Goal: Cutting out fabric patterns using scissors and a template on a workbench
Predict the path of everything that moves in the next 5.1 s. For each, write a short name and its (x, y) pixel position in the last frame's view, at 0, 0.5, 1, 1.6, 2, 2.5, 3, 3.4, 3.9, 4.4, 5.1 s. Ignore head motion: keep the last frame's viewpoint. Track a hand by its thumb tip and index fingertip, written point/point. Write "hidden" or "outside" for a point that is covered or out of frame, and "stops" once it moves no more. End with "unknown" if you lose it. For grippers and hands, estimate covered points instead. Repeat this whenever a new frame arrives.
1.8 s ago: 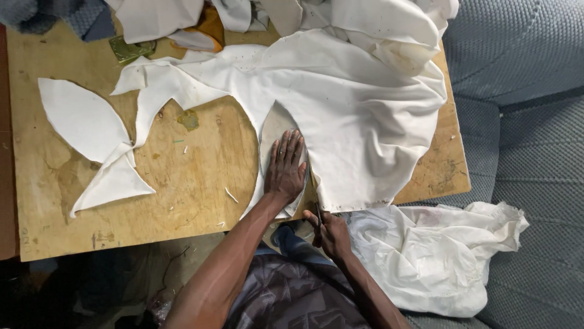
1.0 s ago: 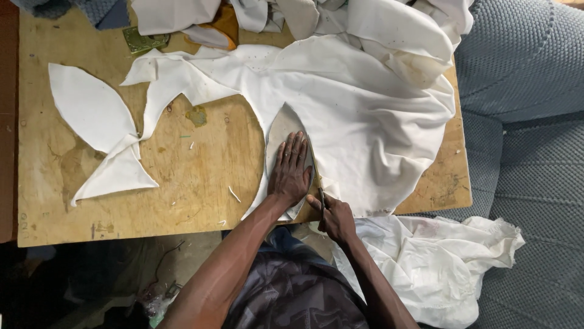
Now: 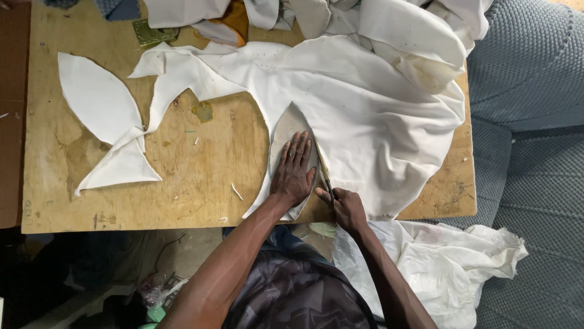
scissors with brass blades and black handles: (327, 179) (326, 174) (326, 169) (325, 162) (327, 160) (328, 153) (328, 148) (329, 140) (327, 135) (332, 162) (335, 256)
left hand: (317, 168)/(310, 139) (316, 167)/(310, 138) (316, 167)/(310, 139) (315, 166)/(307, 139) (311, 142)/(300, 115) (311, 142)/(300, 114) (311, 141)/(300, 113) (311, 141)/(300, 114) (311, 142)/(300, 114) (311, 142)/(302, 114) (303, 144)/(293, 117)
right hand: (321, 194)/(334, 206) (321, 192)/(332, 200) (316, 183)/(331, 198) (327, 178)/(332, 190) (317, 174)/(335, 191) (320, 166)/(340, 182) (321, 160)/(339, 172) (318, 153)/(341, 163) (318, 149)/(341, 156) (329, 182)/(339, 188) (338, 272)/(358, 281)

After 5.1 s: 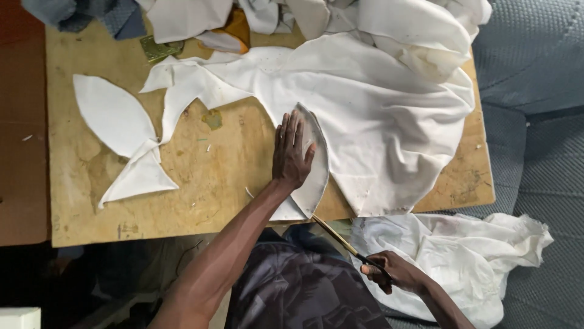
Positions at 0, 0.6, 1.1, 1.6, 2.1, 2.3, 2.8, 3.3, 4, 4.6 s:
scissors with brass blades and black handles: (354, 252) (341, 247) (338, 250) (336, 251) (334, 245) (332, 243) (332, 241) (320, 239) (316, 238) (308, 230)
left hand: (314, 143)/(302, 117) (303, 218)/(305, 232) (302, 215)/(306, 221) (297, 215)/(302, 218) (300, 213)/(305, 214) (300, 212)/(304, 215) (301, 214)/(305, 215) (299, 214)/(303, 218) (298, 215)/(303, 220) (296, 217)/(300, 226)
right hand: (358, 268)/(379, 276) (348, 264)/(359, 272) (344, 264)/(363, 271) (337, 266)/(357, 274) (337, 262)/(356, 267) (333, 259)/(350, 267) (331, 255)/(346, 264) (322, 255)/(340, 265) (312, 250)/(332, 261) (305, 244)/(323, 257)

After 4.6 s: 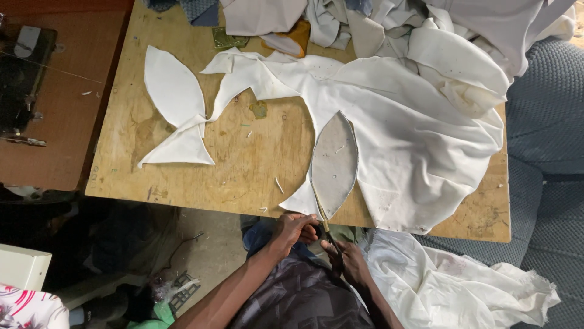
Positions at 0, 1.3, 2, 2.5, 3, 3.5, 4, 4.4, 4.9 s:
scissors with brass blades and black handles: (327, 229) (306, 216) (303, 209) (300, 204) (300, 192) (303, 181) (303, 180) (304, 178) (304, 175)
small triangular white fabric scrap: hidden (287, 193) (277, 190) (267, 175) stops
left hand: (316, 215)/(317, 225) (293, 210)/(291, 221) (282, 207)/(278, 217) (252, 170)/(255, 173) (256, 179)/(259, 183) (304, 145)/(304, 149) (317, 133)/(314, 138) stops
right hand: (321, 242)/(337, 258) (302, 221)/(306, 245) (301, 212)/(298, 237) (296, 211)/(294, 236) (297, 195)/(289, 217) (299, 186)/(292, 209) (294, 187)/(296, 206) (297, 189)/(289, 194) (294, 184)/(291, 200)

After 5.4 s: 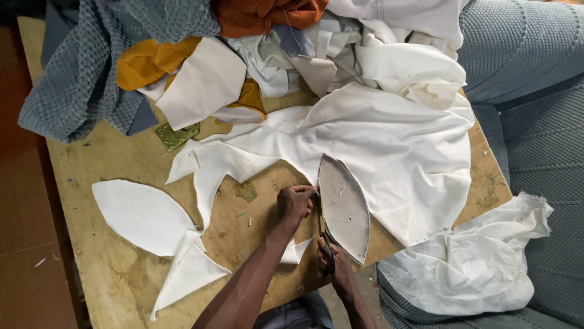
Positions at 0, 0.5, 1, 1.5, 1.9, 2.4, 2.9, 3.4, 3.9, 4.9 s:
scissors with brass blades and black handles: (323, 228) (320, 223) (318, 217) (315, 211) (311, 208) (310, 204) (315, 192) (316, 188) (317, 188) (361, 245)
left hand: (318, 187)/(315, 191) (317, 188)/(315, 192) (316, 189)/(315, 192) (315, 186)/(313, 191) (314, 187)/(310, 192) (313, 185)/(310, 189) (312, 187)/(310, 191) (310, 187)/(308, 190) (309, 186)/(308, 187) (328, 198)/(333, 189)
right hand: (320, 238)/(323, 261) (317, 233)/(317, 256) (317, 226)/(312, 247) (313, 220)/(308, 239) (305, 215)/(307, 237) (306, 208)/(298, 220) (308, 205)/(298, 216) (317, 197)/(306, 215) (313, 196)/(306, 215) (360, 254)/(354, 276)

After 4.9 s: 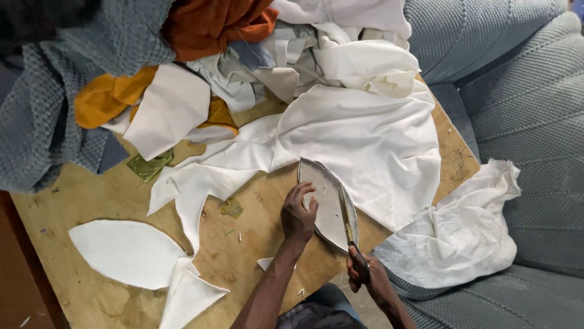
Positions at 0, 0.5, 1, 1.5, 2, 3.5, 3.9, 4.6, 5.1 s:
scissors with brass blades and black handles: (350, 238) (361, 212) (365, 188) (347, 173) (336, 163) (408, 277) (407, 290) (400, 281) (393, 276)
left hand: (312, 198)/(315, 189) (338, 189)/(320, 170) (343, 189)/(319, 171) (342, 188)/(319, 171) (340, 188)/(318, 172) (348, 242)/(330, 223) (338, 265)/(337, 262) (348, 258)/(349, 256) (348, 257)/(350, 255)
right hand: (351, 247)/(349, 269) (362, 220)/(376, 236) (370, 202)/(391, 207) (352, 185)/(368, 189) (342, 174)/(357, 174) (424, 287)/(438, 296) (421, 302)/(435, 314) (415, 295)/(426, 301) (402, 291)/(416, 289)

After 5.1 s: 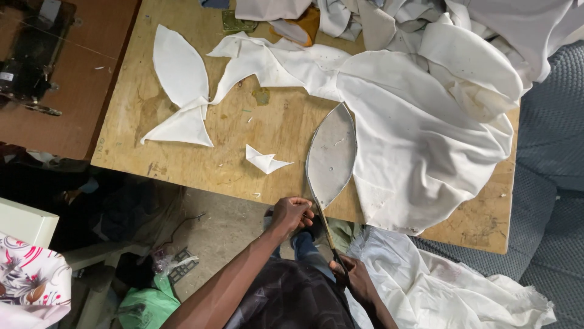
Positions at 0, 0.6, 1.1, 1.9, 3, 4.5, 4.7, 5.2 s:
scissors with brass blades and black handles: (332, 247) (333, 242) (329, 236) (326, 232) (366, 212) (374, 174) stops
grey leaf-shaped template: (331, 156) (331, 156) (331, 156) (331, 156) (330, 158) (328, 165) (325, 164) (323, 165)
left hand: (311, 203)/(313, 206) (306, 203)/(308, 208) (304, 200)/(305, 204) (294, 193)/(298, 194) (344, 171)/(341, 140) (308, 158)/(302, 159) stops
right hand: (328, 261)/(340, 273) (328, 259)/(351, 272) (326, 251)/(341, 265) (324, 249)/(338, 264) (350, 219)/(346, 231) (335, 182)/(350, 183) (334, 180)/(342, 183) (336, 180)/(341, 182)

